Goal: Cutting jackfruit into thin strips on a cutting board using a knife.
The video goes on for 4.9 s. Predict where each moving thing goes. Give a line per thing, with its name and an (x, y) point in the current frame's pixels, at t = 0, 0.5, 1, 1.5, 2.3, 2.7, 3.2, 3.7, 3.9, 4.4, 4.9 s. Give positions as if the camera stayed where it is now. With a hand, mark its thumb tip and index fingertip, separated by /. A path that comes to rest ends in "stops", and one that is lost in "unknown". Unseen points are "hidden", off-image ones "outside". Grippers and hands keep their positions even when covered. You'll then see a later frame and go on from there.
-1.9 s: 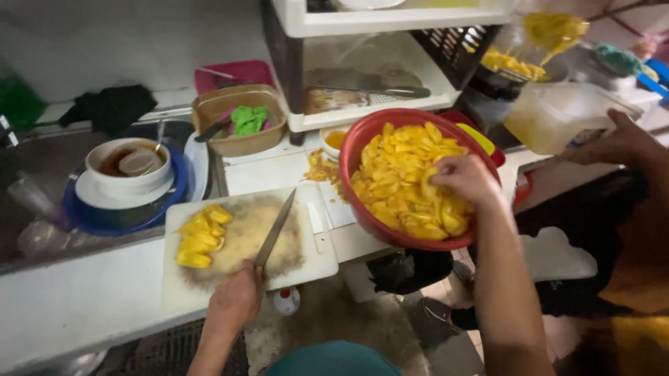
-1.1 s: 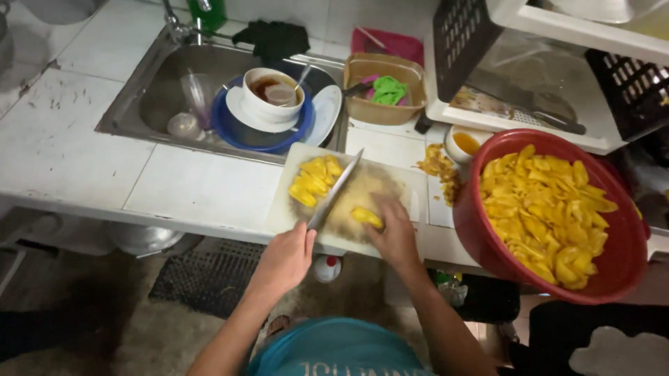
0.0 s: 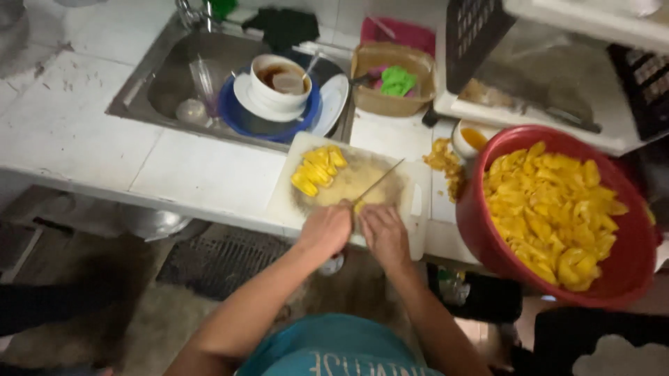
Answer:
large kitchen knife with black handle: (364, 195) (368, 181) (337, 180) (299, 182) (314, 202) (294, 189) (354, 204) (358, 203) (357, 201) (356, 206) (351, 199)
yellow jackfruit piece: (359, 208) (366, 215) (365, 208) (365, 210) (371, 191) (339, 159) stops
left hand: (342, 214)/(341, 213) (358, 190)/(359, 197) (328, 191)/(325, 206) (287, 210)/(290, 224) (295, 233)/(286, 239) (280, 221)/(269, 227) (332, 226)/(319, 222) (338, 222)/(327, 219) (339, 222)/(330, 219) (337, 225)/(326, 224) (333, 219)/(322, 223)
right hand: (363, 221)/(363, 213) (389, 187)/(378, 176) (374, 233)/(365, 224) (396, 213)/(396, 209) (374, 198)/(379, 194) (349, 159)/(350, 153) (568, 199)/(568, 198) (504, 189)/(490, 177) (500, 189)/(492, 182) (508, 192)/(512, 184) (470, 176)/(466, 178)

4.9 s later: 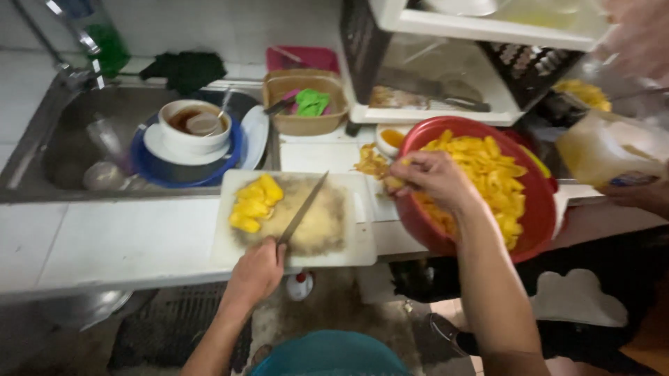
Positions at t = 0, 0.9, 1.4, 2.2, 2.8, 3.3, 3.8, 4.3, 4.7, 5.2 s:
large kitchen knife with black handle: (296, 220) (291, 222) (307, 217) (295, 187) (313, 223) (315, 229) (289, 225) (269, 218) (302, 221) (314, 221)
yellow jackfruit piece: (396, 180) (312, 222) (314, 214) (318, 221) (271, 184) stops
left hand: (283, 245)/(273, 252) (266, 262)/(266, 258) (281, 251)/(279, 246) (286, 204)/(282, 208) (293, 249)/(291, 236) (292, 247)/(291, 239) (260, 262)/(252, 247) (260, 255)/(239, 240) (285, 252)/(276, 249) (300, 247)/(288, 244)
right hand: (395, 174)/(393, 176) (324, 237)/(319, 222) (322, 234)/(316, 221) (324, 227)/(331, 226) (294, 183)/(291, 178) (313, 231)/(301, 209) (361, 176)/(361, 178) (342, 197)/(343, 194) (436, 163)/(436, 160) (458, 195)/(461, 194)

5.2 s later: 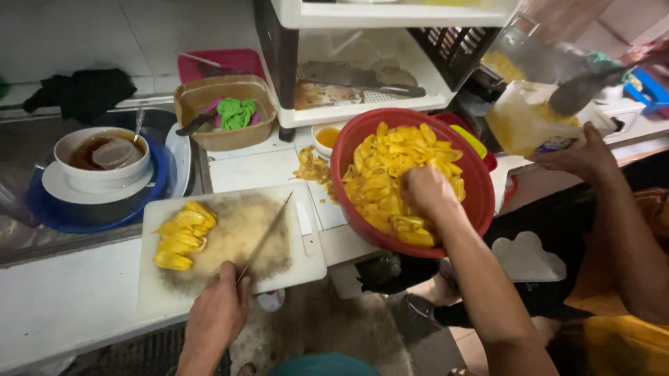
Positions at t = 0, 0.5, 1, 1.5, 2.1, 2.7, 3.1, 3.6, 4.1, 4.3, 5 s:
large kitchen knife with black handle: (258, 248) (245, 244) (215, 247) (250, 239) (257, 234) (256, 199) (233, 217) (198, 243) (200, 264) (215, 274) (160, 268)
yellow jackfruit piece: hidden (342, 182) (270, 239) (259, 238) (260, 236) (270, 246) (270, 246) (270, 246) (265, 248) (259, 242) (245, 240)
left hand: (246, 280)/(232, 278) (239, 275)/(223, 274) (206, 284)/(198, 287) (231, 296)/(228, 283) (239, 280)/(236, 273) (247, 216)/(246, 219) (225, 248)/(226, 249) (190, 279)/(190, 285) (193, 303)/(188, 307) (205, 317)/(199, 324) (159, 319)/(158, 319)
right hand: (404, 190)/(408, 188) (362, 178)/(355, 164) (272, 240)/(269, 230) (271, 245)/(264, 236) (272, 246)/(261, 237) (286, 220)/(284, 214) (264, 239)/(270, 230) (301, 173)/(297, 170) (280, 261)/(270, 242) (272, 247)/(263, 238) (203, 216)/(204, 200)

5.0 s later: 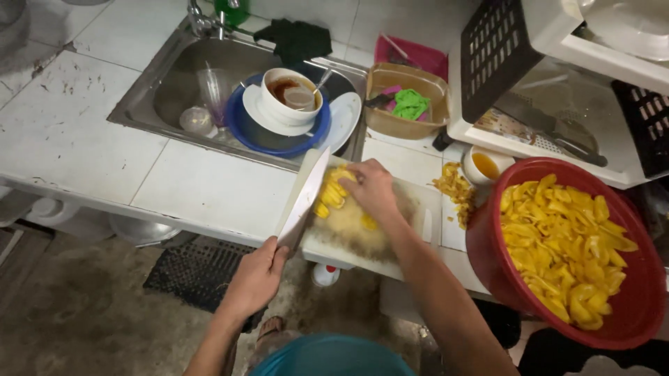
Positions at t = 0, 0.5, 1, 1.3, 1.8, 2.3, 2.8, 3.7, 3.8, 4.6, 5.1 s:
large kitchen knife with black handle: (300, 207) (302, 215) (322, 218) (339, 233) (343, 236) (342, 234) (342, 233) (362, 220) (367, 215) (388, 201) (377, 207)
yellow jackfruit piece: (369, 220) (369, 220) (371, 216) (373, 218) (374, 217) (372, 214) (377, 215) (382, 216) stops
left hand: (285, 248)/(280, 246) (287, 250)/(279, 248) (304, 255)/(297, 256) (321, 262)/(313, 266) (325, 264)/(317, 267) (324, 262)/(316, 264) (321, 265)/(312, 268) (327, 246)/(329, 232) (333, 242)/(333, 233) (357, 220)/(360, 213) (348, 231)/(347, 224)
right hand: (342, 181)/(348, 168) (383, 203)/(373, 201) (382, 209)/(378, 201) (379, 227)/(378, 217) (378, 227)/(379, 220) (373, 226)/(371, 216) (377, 240)/(371, 219) (378, 232)/(377, 222) stops

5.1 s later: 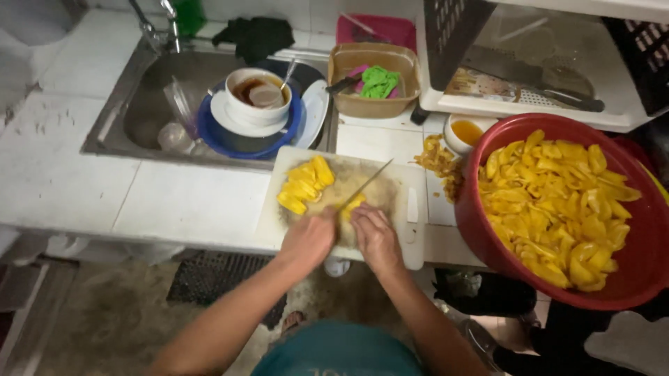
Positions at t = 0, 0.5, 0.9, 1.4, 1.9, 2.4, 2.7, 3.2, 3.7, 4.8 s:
large kitchen knife with black handle: (352, 197) (345, 191) (352, 199) (366, 182) (351, 200) (351, 201) (365, 181) (356, 198) (355, 193) (343, 180)
left hand: (325, 227)/(324, 220) (320, 224)/(320, 215) (324, 230)/(323, 222) (345, 206)/(343, 203) (324, 230)/(324, 226) (324, 239)/(324, 229) (344, 208)/(343, 204) (330, 232)/(330, 222) (332, 223)/(330, 218) (328, 207)/(317, 196)
right hand: (355, 221)/(353, 215) (355, 224)/(354, 214) (357, 222)/(354, 211) (357, 222)/(356, 217) (356, 220)/(356, 215) (355, 217)/(356, 211) (358, 220)/(356, 212) (359, 218)/(357, 211) (359, 218)/(359, 215) (361, 204)/(358, 201)

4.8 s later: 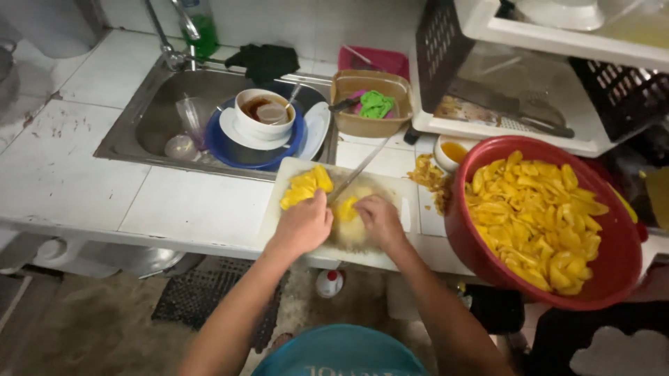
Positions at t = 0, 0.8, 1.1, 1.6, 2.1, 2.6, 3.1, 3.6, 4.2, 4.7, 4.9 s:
large kitchen knife with black handle: (344, 185) (345, 214) (349, 221) (341, 219) (340, 202) (345, 200) (358, 211) (352, 208) (351, 215) (355, 197) (358, 211)
yellow jackfruit piece: (347, 208) (332, 204) stops
yellow jackfruit piece: (322, 179) (322, 179) (320, 173) (346, 184) (360, 219) stops
left hand: (329, 209)/(319, 200) (322, 243)/(322, 226) (326, 250)/(328, 232) (326, 254)/(324, 233) (327, 237)/(321, 224) (331, 232)/(322, 226) (336, 249)/(333, 241) (331, 255)/(327, 239) (332, 253)/(328, 249) (333, 231)/(331, 225) (334, 248)/(332, 239)
right hand: (359, 210)/(356, 207) (348, 186)/(345, 175) (321, 181)/(322, 163) (354, 177)/(346, 167) (370, 220)/(371, 214) (359, 236)/(359, 222) (360, 234)/(360, 220) (360, 233)/(362, 219) stops

